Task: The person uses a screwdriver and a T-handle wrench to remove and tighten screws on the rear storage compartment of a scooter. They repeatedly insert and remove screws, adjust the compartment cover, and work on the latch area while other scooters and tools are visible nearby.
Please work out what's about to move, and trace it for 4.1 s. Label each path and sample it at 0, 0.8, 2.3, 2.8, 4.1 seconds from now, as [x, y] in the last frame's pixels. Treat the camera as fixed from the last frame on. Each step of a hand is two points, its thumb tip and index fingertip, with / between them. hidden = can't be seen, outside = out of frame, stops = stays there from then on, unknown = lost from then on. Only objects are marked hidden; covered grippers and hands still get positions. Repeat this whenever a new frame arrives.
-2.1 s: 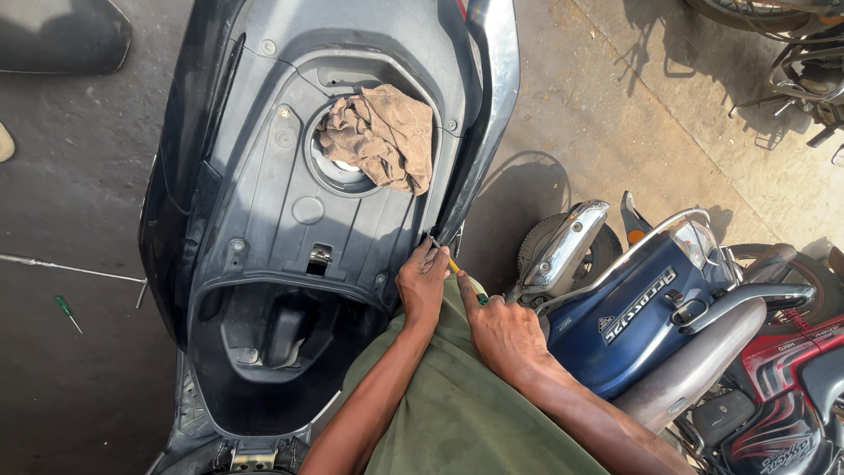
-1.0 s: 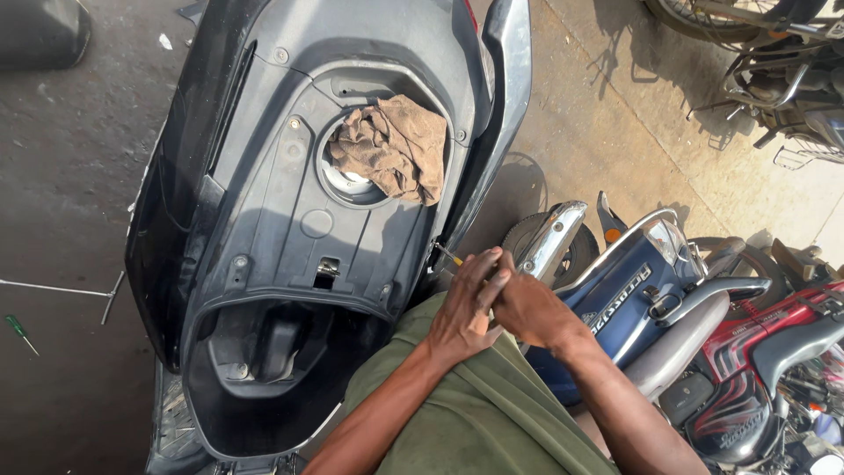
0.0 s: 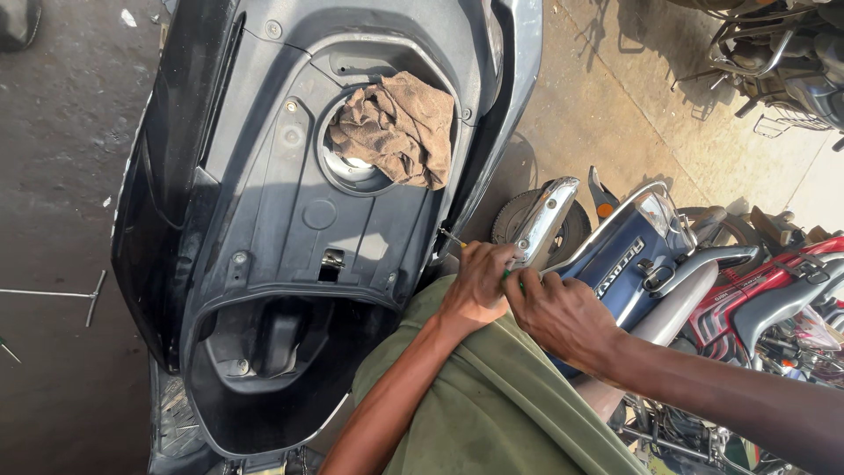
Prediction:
screwdriver with green handle and yellow shaft: [480, 255] [498, 265] [494, 267] [494, 277] [491, 263]
left hand: [506, 279]/[517, 252] [440, 229]/[441, 228] [438, 236]/[432, 200] stops
right hand: [533, 298]/[522, 266] [507, 287]/[502, 260] [530, 303]/[499, 266] [514, 318]/[500, 269] [520, 302]/[510, 265]

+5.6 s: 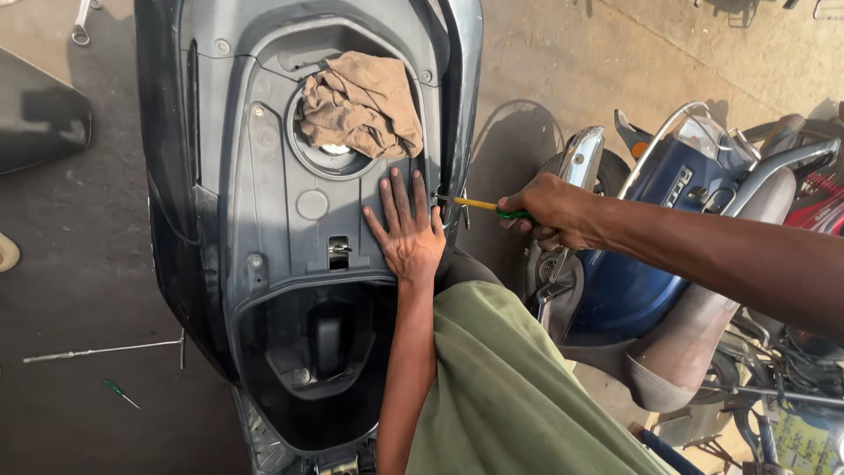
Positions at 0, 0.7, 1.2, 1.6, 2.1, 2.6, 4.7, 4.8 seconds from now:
screwdriver with green handle and yellow shaft: [491, 207] [488, 205] [484, 209] [483, 209] [520, 191] [556, 172] [503, 182] [510, 187]
left hand: [436, 203]/[414, 165] [437, 200]/[415, 162] [438, 202]/[415, 163] [437, 204]/[415, 165] [437, 204]/[415, 168] [422, 200]/[393, 161] unknown
right hand: [511, 224]/[513, 206] [509, 231]/[506, 209] [525, 231]/[506, 203] [520, 228]/[508, 196] [485, 160]/[517, 82] [518, 194]/[526, 161] [507, 184]/[506, 181] [515, 192]/[512, 187]

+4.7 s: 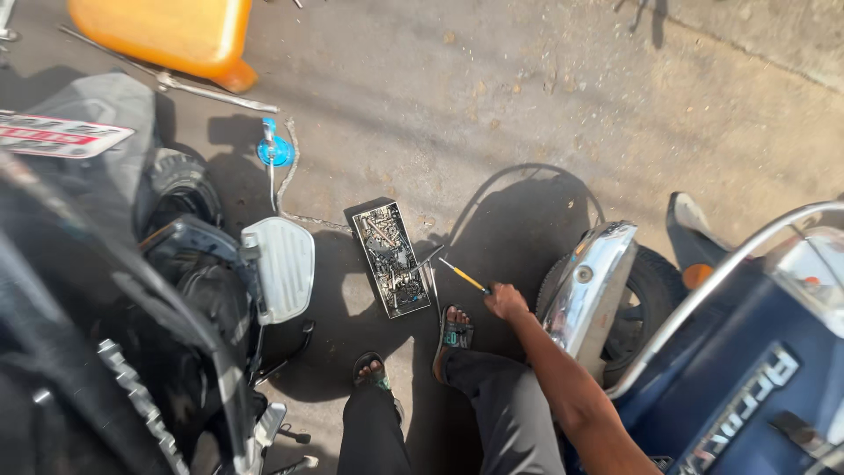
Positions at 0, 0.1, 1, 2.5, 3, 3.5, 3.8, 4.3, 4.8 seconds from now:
screwdriver with green handle and yellow shaft: [476, 285] [468, 302] outside [128, 386] [29, 450] outside outside outside outside
right hand: [478, 290]/[484, 282] [471, 312]/[475, 302] outside/[95, 472] [145, 401]/[163, 360] [47, 471]/outside outside outside outside outside/[193, 364]

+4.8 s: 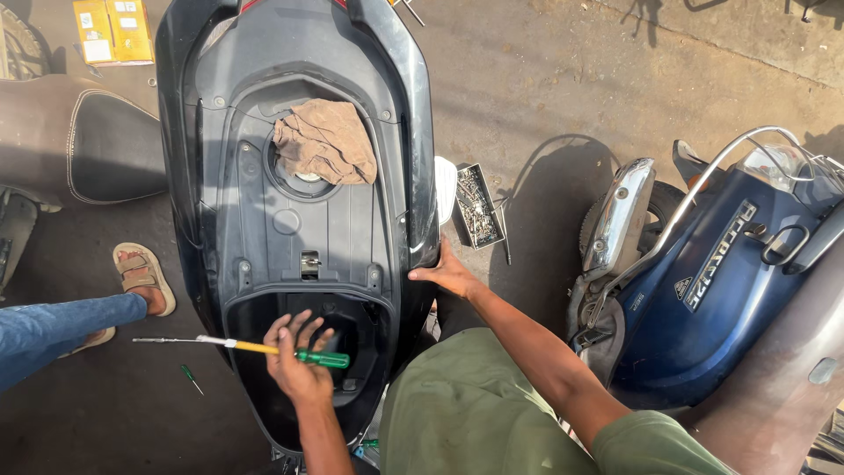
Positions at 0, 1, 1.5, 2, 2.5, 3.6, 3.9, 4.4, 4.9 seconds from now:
screwdriver with green handle and yellow shaft: [274, 350] [321, 349] [337, 294] [450, 260] [445, 247] [419, 222] [412, 220] [415, 214] [406, 223]
left hand: [284, 331]/[288, 319] [330, 329]/[337, 319] [337, 286]/[357, 280] [444, 253]/[452, 254] [438, 237]/[449, 240] [391, 242]/[388, 227] [405, 221]/[401, 211] [405, 222]/[403, 207] [405, 221]/[404, 204]
right hand: [393, 271]/[433, 217] [394, 268]/[438, 226] [407, 279]/[444, 258] [475, 292]/[480, 266] [466, 277]/[466, 251] [421, 216]/[427, 220] [417, 230]/[423, 209] [424, 198]/[431, 180] [413, 219]/[407, 210]

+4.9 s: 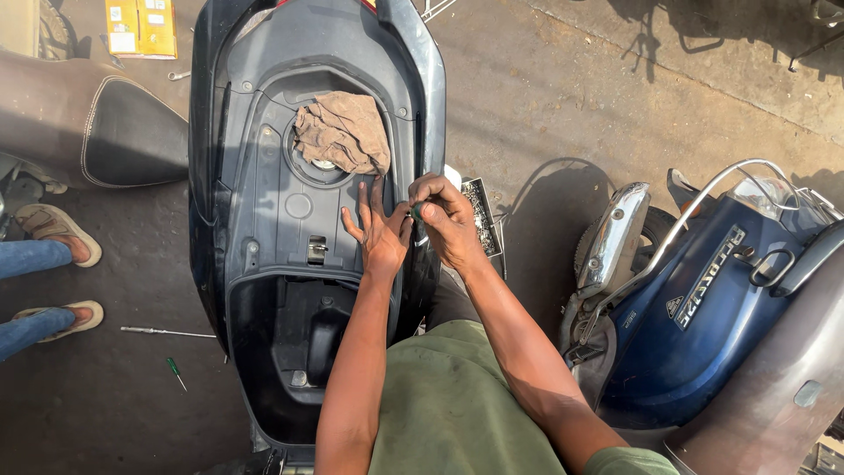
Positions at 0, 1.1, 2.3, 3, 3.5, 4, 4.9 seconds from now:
screwdriver with green handle and yellow shaft: [417, 210] [432, 207] [440, 220] [537, 273] [511, 191] [493, 140] [492, 157]
left hand: [411, 218]/[411, 202] [408, 220]/[413, 209] [411, 218]/[414, 210] [363, 260]/[358, 260] [455, 250]/[451, 247] [451, 245]/[452, 240] [473, 283]/[473, 281]
right hand: [424, 204]/[418, 199] [456, 183]/[423, 194] [473, 185]/[439, 206] [447, 272]/[447, 228] [455, 225]/[429, 173] [461, 184]/[432, 146] [483, 166]/[457, 124]

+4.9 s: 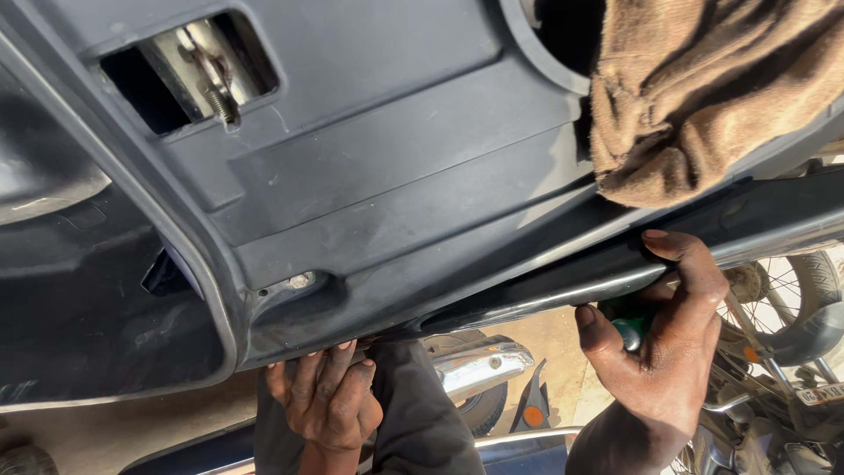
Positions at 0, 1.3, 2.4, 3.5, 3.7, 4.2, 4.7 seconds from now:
screwdriver with green handle and yellow shaft: [633, 331] [609, 329] [643, 327] [548, 339] [469, 349] [413, 330] [403, 304]
left hand: [365, 374]/[367, 369] [405, 353]/[418, 351] [134, 353]/[150, 329] [94, 289]/[121, 302] [80, 294]/[109, 311] [97, 264]/[114, 275] [396, 192]/[402, 182]
right hand: [591, 306]/[667, 233] [578, 315]/[638, 247] [634, 307]/[694, 235] [436, 321]/[528, 236] [417, 318]/[529, 275] [365, 300]/[423, 259] [372, 295]/[453, 250]

